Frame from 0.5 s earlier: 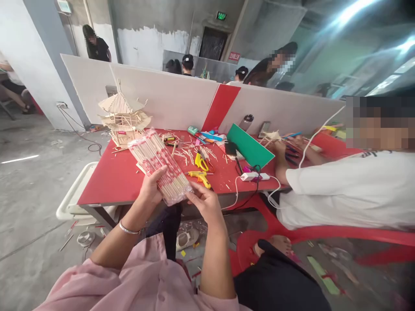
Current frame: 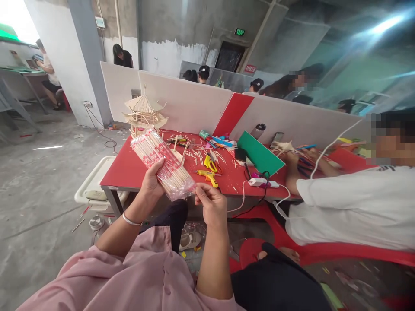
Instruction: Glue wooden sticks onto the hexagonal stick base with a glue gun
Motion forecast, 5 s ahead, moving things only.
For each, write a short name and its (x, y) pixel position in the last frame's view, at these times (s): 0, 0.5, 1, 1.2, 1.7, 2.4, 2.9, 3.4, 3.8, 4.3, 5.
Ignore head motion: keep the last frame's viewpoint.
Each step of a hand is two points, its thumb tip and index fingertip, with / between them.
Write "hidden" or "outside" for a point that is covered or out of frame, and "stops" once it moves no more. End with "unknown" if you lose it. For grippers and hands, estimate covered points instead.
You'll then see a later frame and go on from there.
clear and red plastic packet of wooden sticks: (162, 163) (159, 160) (169, 170) (167, 173) (139, 171) (139, 162) stops
right hand: (196, 187)/(195, 185) (193, 190)/(189, 183) (214, 177)/(206, 178) (197, 160)/(191, 159) (136, 142)/(136, 143) (138, 143)/(136, 142) (140, 146)/(136, 142) (151, 139)/(150, 139) (143, 138)/(144, 142) (158, 143)/(153, 136) (149, 158)/(142, 163)

